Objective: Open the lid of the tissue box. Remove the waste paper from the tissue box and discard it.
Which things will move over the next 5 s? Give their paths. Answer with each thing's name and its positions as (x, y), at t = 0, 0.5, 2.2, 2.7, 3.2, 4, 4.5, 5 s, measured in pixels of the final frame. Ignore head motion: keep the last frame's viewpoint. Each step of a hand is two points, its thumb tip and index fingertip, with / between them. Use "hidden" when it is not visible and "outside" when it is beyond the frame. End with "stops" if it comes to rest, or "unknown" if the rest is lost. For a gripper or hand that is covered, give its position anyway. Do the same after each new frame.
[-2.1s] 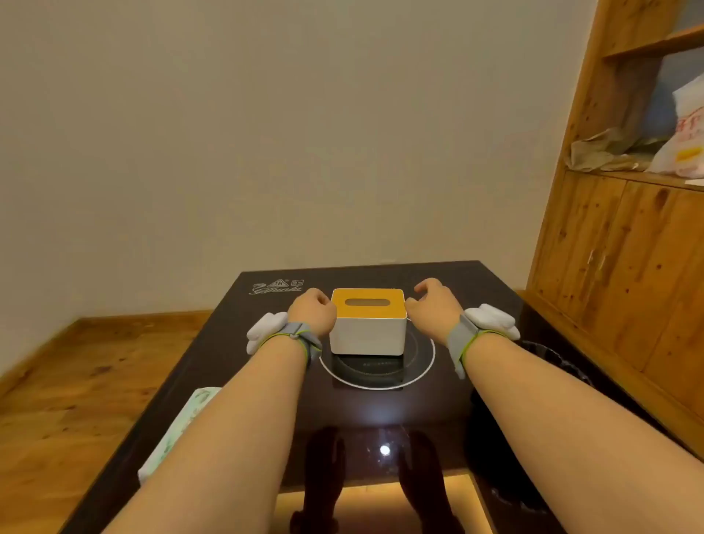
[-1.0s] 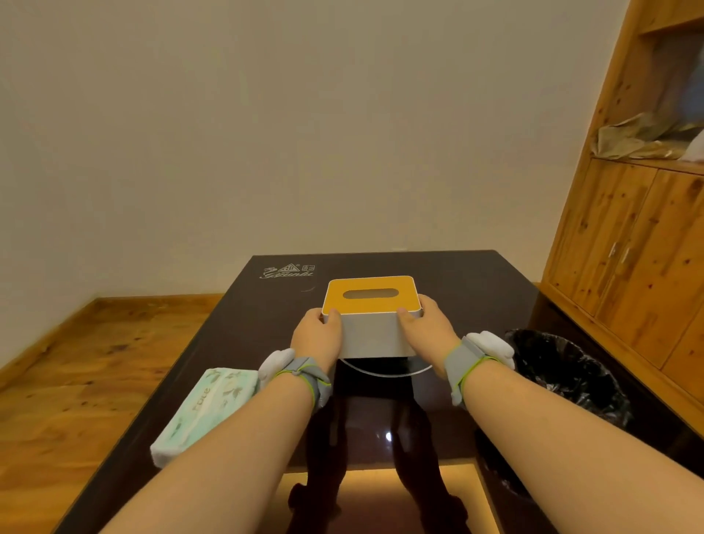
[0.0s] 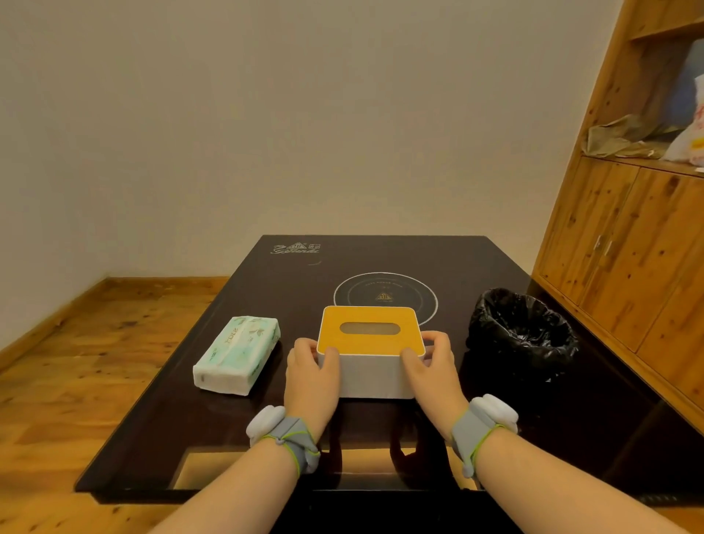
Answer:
yellow slotted lid: (370, 329) (372, 330) (376, 345) (375, 347) (376, 289) (328, 305) (328, 317) (329, 318)
left hand: (328, 345)/(324, 350) (347, 313)/(341, 296) (365, 333)/(376, 314) (373, 336)/(380, 316) (374, 289)/(367, 269) (313, 313)/(299, 305) (313, 327)/(299, 320) (323, 317)/(306, 307)
right hand: (403, 351)/(412, 339) (413, 325)/(417, 317) (413, 338)/(410, 341) (413, 344)/(407, 352) (417, 336)/(410, 341) (415, 344)/(407, 347) stops

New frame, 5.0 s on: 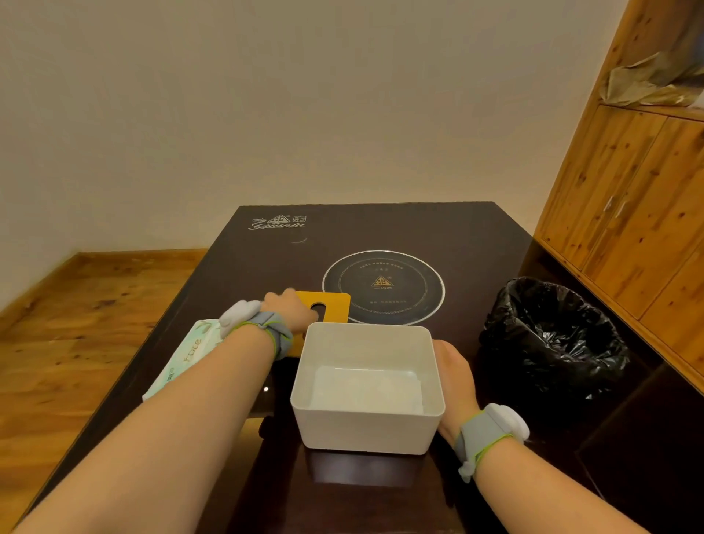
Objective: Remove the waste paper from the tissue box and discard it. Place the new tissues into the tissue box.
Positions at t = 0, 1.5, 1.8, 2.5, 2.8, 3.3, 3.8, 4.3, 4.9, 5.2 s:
folded white waste tissue: (366, 391) hidden (383, 380) (410, 297) (480, 281) (589, 315) (571, 334) (552, 336) (601, 340) (601, 340)
green tissue pack: (187, 357) (187, 357) (187, 357) (187, 357) (187, 357) (187, 357) (187, 357) (187, 357) (187, 357) (200, 381)
right hand: (422, 347)/(412, 353) (427, 343)/(419, 351) (431, 337)/(421, 337) (444, 270)/(429, 277) (511, 259)/(500, 257) (616, 298)/(623, 312) (598, 337)/(610, 303) (565, 320)/(558, 332) (399, 337)/(385, 329) (413, 328)/(394, 332)

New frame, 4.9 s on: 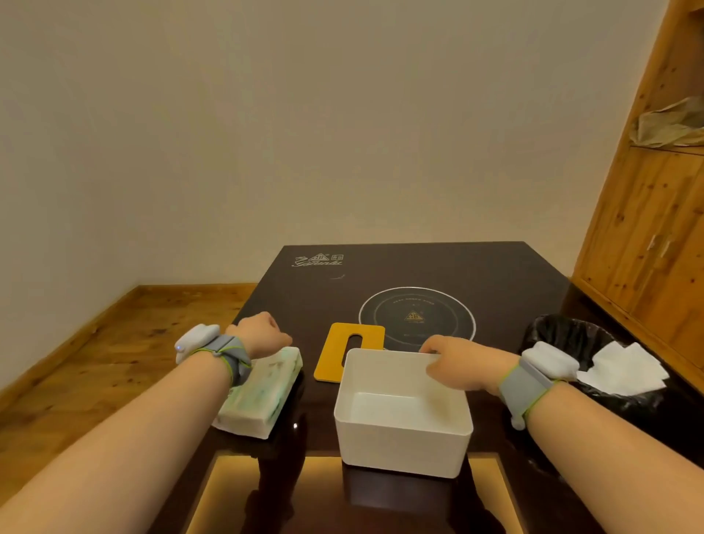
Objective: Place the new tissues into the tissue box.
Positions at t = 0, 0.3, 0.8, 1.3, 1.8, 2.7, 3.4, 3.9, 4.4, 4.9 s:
green tissue pack: (261, 392) (265, 389) (323, 323) (428, 302) (434, 324) (446, 321) (443, 324) (446, 323) (446, 327) (430, 335)
torn white tissue sheet: hidden hidden hidden hidden hidden (411, 330) (395, 342) (390, 325) (372, 321) (368, 323)
left hand: (292, 337)/(278, 337) (299, 385)/(262, 345) (334, 343)/(309, 280) (440, 289)/(402, 272) (413, 316)/(401, 328) (407, 339)/(404, 344) (404, 320)/(403, 328) (380, 317)/(374, 325) (348, 287)/(339, 307) (354, 296)/(338, 282)
right hand: (431, 364)/(419, 358) (445, 358)/(427, 361) (402, 319)/(410, 298) (428, 276)/(393, 281) (435, 294)/(404, 299) (447, 291)/(415, 295) (441, 293)/(411, 298) (447, 292)/(423, 295) (445, 297)/(420, 298) (438, 295)/(403, 298)

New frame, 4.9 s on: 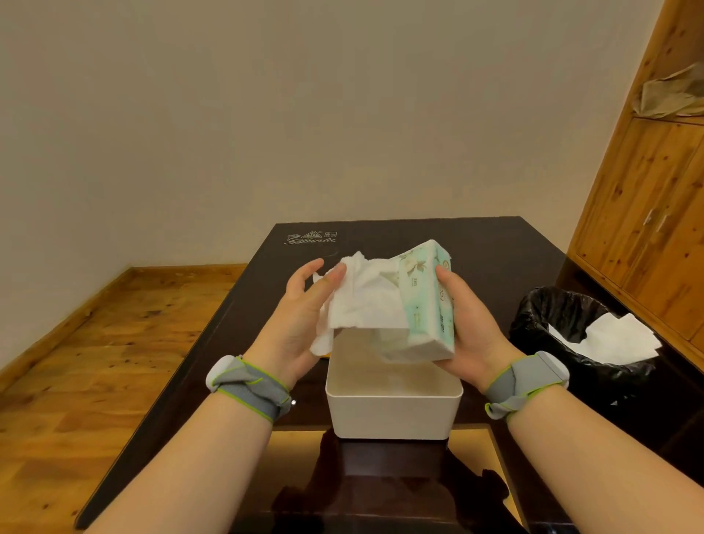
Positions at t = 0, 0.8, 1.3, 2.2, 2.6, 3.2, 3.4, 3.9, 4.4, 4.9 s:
green tissue pack: (419, 303) (407, 324) (395, 356) (388, 344) (385, 345) (386, 340) (384, 339) (388, 342) stops
torn white tissue sheet: (359, 297) (413, 272) (394, 309) (385, 305) (378, 312) (294, 241) (246, 270) (310, 383) (314, 356) (287, 341)
left hand: (343, 269)/(327, 255) (337, 291)/(345, 265) (354, 354)/(368, 281) (362, 362)/(367, 307) (368, 354)/(355, 268) (280, 254)/(280, 233) (238, 241)/(247, 244) (359, 349)/(355, 318) (339, 293)/(334, 288) (284, 272)/(301, 271)
right hand: (431, 267)/(395, 272) (427, 297)/(397, 293) (415, 312)/(394, 317) (425, 375)/(412, 296) (413, 364)/(411, 290) (413, 368)/(408, 295) (415, 367)/(409, 296) (419, 372)/(410, 300) (421, 371)/(411, 300) (420, 377)/(414, 302)

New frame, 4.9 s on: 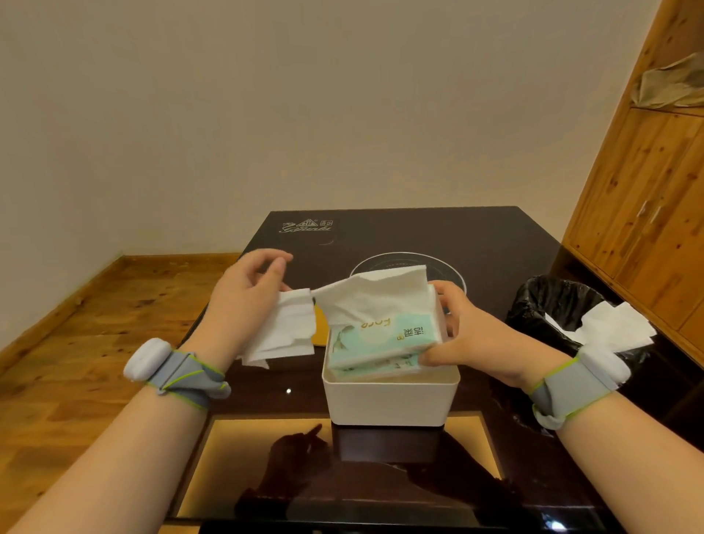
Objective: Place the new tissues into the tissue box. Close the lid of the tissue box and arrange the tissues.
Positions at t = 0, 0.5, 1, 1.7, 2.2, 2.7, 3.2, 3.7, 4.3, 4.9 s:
yellow slotted lid: (320, 326) (320, 326) (320, 326) (320, 326) (320, 326) (336, 266) (335, 269) (332, 274) (305, 199) (349, 162)
green tissue pack: (386, 335) (383, 340) (376, 351) (387, 362) stops
torn white tissue sheet: (283, 328) (300, 395) (312, 394) (307, 382) (304, 364) (314, 360) (315, 352) (310, 348) (308, 283) (365, 266)
left hand: (280, 259)/(298, 257) (355, 368)/(351, 308) (352, 343)/(352, 319) (337, 324)/(344, 319) (337, 328)/(309, 309) (334, 320)/(313, 308) (336, 323)/(324, 311) (335, 322)/(311, 321) (325, 252)/(304, 244) (365, 209)/(340, 200)
right hand: (418, 364)/(412, 290) (409, 364)/(407, 295) (388, 368)/(396, 312) (407, 358)/(423, 313) (434, 283)/(425, 274) (377, 309)/(372, 309) (371, 292)/(368, 294) (388, 276)/(384, 272) (354, 260)/(350, 255) (372, 260)/(366, 253)

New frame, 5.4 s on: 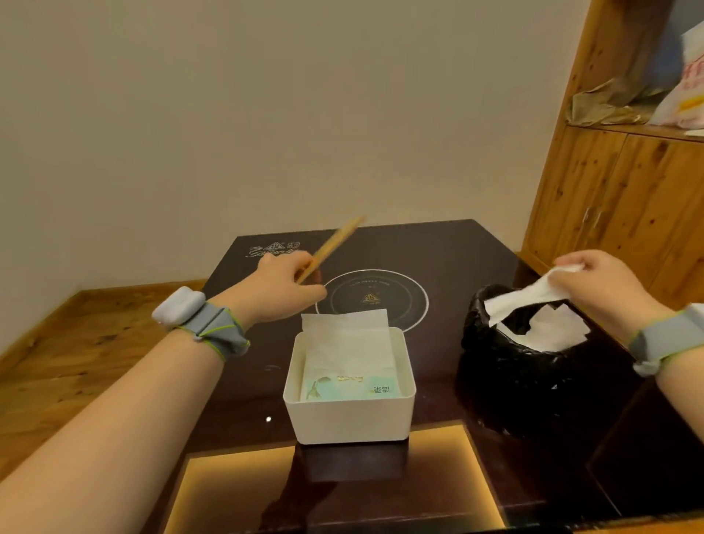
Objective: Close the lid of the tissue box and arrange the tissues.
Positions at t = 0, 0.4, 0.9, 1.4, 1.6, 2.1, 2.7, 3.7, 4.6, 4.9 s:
white tissue box base: (350, 404) (350, 404) (350, 404) (350, 404) (350, 404) (350, 404) (350, 404) (350, 404) (353, 424) (352, 424)
yellow slotted lid: (328, 252) (342, 299) (359, 306) (352, 315) (349, 322) (348, 320) (351, 326) (358, 357) (355, 373) (346, 372)
torn white tissue sheet: (528, 294) (531, 333) (554, 325) stops
left hand: (321, 291)/(317, 285) (339, 331)/(321, 314) (362, 360)/(335, 328) (354, 309)/(355, 314) (347, 317)/(341, 316) (338, 319)/(326, 324) (344, 324)/(340, 324) (356, 361)/(356, 323) (290, 350)/(300, 330) (293, 345)/(296, 326)
right hand: (550, 275)/(550, 265) (526, 302)/(527, 307) (388, 291)/(383, 306) (386, 303)/(383, 312) (384, 308)/(384, 316) (386, 307)/(382, 319) (391, 314)/(377, 320) (404, 340)/(389, 337) (409, 355)/(398, 348) (402, 355)/(395, 351)

